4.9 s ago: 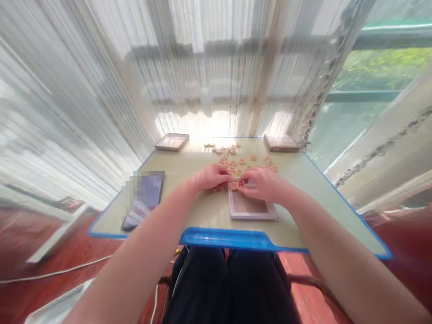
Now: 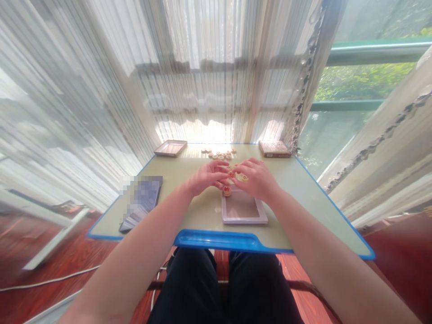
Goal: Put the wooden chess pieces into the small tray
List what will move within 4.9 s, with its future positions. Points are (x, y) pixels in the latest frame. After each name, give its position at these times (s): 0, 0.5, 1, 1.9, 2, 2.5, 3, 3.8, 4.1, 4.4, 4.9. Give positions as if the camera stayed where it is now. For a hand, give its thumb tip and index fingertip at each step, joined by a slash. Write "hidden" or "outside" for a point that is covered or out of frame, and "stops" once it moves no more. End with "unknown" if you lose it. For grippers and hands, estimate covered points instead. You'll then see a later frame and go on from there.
round wooden chess piece with red character: (232, 175) (236, 196) (230, 197) stops
left hand: (230, 177)/(230, 167) (222, 184)/(217, 187) (224, 184)/(223, 185) (224, 185)/(223, 187) (224, 186)/(224, 187) (225, 186)/(223, 188) (225, 184)/(224, 186) (212, 175)/(220, 172) (217, 178)/(219, 175) stops
right hand: (233, 177)/(232, 173) (236, 197)/(241, 198) (231, 200)/(231, 203) (230, 199)/(227, 201) (230, 199)/(227, 201) (230, 199)/(228, 201) (246, 171)/(242, 165) (264, 175)/(261, 170) (262, 176)/(261, 172) (267, 174)/(264, 171) (263, 177)/(261, 176)

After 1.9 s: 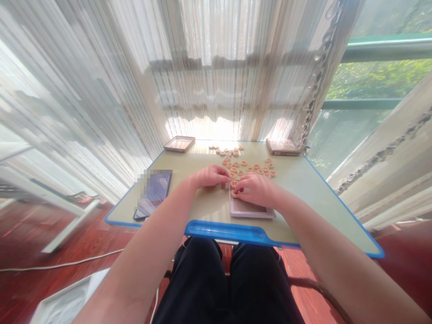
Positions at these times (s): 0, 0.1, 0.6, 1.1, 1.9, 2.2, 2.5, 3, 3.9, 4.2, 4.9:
left hand: (231, 180)/(230, 182) (232, 181)/(231, 182) (232, 181)/(230, 183) (232, 179)/(231, 181) (219, 170)/(227, 168) (224, 173)/(226, 171) (226, 174)/(226, 169) (226, 173)/(226, 170) (224, 169)/(226, 164) (227, 166)/(230, 164) (221, 166)/(222, 164)
right hand: (237, 194)/(235, 196) (237, 194)/(235, 196) (237, 194)/(235, 195) (254, 167)/(250, 161) (270, 172)/(268, 167) (268, 173)/(268, 169) (274, 171)/(271, 169) (269, 174)/(268, 173) (270, 163)/(264, 158) (268, 163)/(261, 163) (264, 164)/(259, 163)

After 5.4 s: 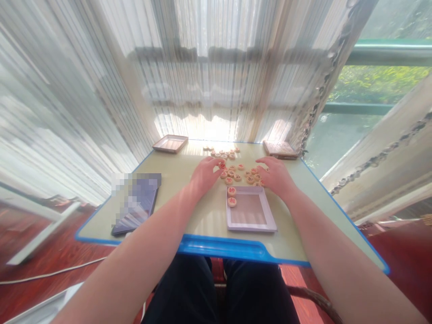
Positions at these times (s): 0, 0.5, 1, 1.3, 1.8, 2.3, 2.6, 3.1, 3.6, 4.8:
left hand: (221, 169)/(224, 163) (218, 170)/(215, 171) (219, 171)/(218, 171) (221, 170)/(219, 169) (221, 170)/(219, 170) (220, 172)/(218, 171) (220, 172)/(216, 171) (228, 176)/(226, 171) (224, 171)/(223, 170) (216, 170)/(223, 168)
right hand: (260, 167)/(255, 162) (263, 172)/(259, 169) (258, 170)/(253, 166) (259, 169)/(252, 166) (274, 164)/(267, 159) (262, 172)/(257, 169) (261, 174)/(258, 173) (264, 180)/(262, 178) (267, 178)/(266, 176) (267, 181)/(264, 173)

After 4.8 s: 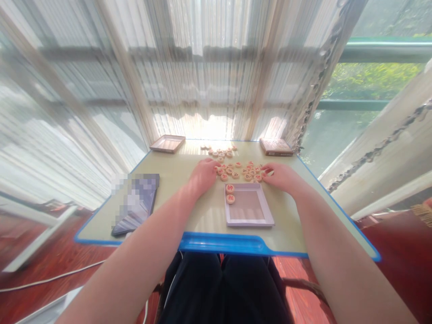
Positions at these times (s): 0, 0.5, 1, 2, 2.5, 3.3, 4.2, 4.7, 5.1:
round wooden chess piece with red character: hidden (257, 177) (256, 178) (243, 198) (232, 197) stops
round wooden chess piece with red character: hidden hidden hidden hidden hidden hidden (226, 168) (236, 173) (234, 173)
left hand: (214, 169)/(220, 167) (214, 170)/(220, 168) (214, 169)/(222, 166) (219, 173)/(228, 175) (216, 172)/(223, 173) (213, 170)/(220, 169) (230, 173)/(228, 164) (237, 178)/(237, 174) (235, 177)/(235, 173)
right hand: (264, 178)/(261, 171) (258, 178)/(257, 174) (258, 178)/(255, 174) (248, 199)/(244, 199) (235, 199)/(235, 201) (233, 199)/(232, 199) (238, 180)/(234, 170) stops

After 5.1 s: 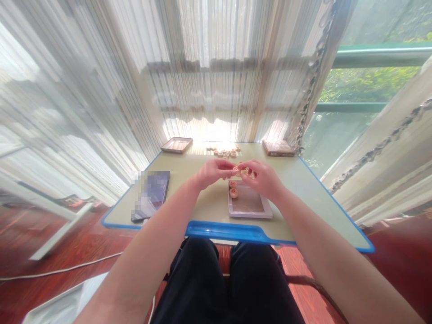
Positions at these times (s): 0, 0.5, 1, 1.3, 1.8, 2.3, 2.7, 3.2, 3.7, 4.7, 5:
round wooden chess piece with red character: (236, 169) (236, 171) (245, 199) (237, 202) (240, 201) (240, 203) (242, 202) (240, 203) (235, 202) stops
left hand: (238, 173)/(237, 170) (238, 176)/(237, 171) (230, 174)/(228, 177) (218, 174)/(219, 176) (224, 177)/(223, 181) (228, 181)/(225, 184) (229, 183)/(227, 184) (229, 183)/(227, 185) (231, 183)/(227, 185) stops
right hand: (242, 174)/(238, 169) (240, 176)/(238, 172) (246, 198)/(248, 197) (247, 202)/(246, 195) (241, 201)/(246, 203) (240, 204)/(250, 206) (244, 201)/(250, 202) (242, 204)/(246, 205) (238, 201)/(238, 203) (243, 196)/(238, 198) (243, 196)/(236, 198)

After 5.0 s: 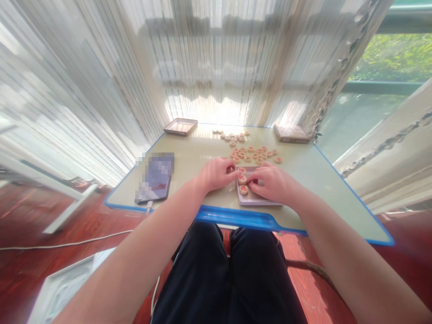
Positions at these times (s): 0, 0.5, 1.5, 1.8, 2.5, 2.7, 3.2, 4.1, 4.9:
left hand: (242, 171)/(235, 173) (241, 169)/(236, 173) (229, 162)/(238, 158) (225, 162)/(235, 161) (220, 160)/(231, 156) (219, 158)/(229, 153) (225, 163)/(228, 161) (229, 162)/(229, 168) (224, 143)/(227, 142)
right hand: (253, 183)/(245, 185) (250, 188)/(252, 192) (259, 163)/(255, 157) (283, 155)/(277, 147) (271, 156)/(263, 153) (273, 157)/(264, 155) (278, 157)/(270, 152) (263, 165)/(261, 166) (278, 146)/(271, 144)

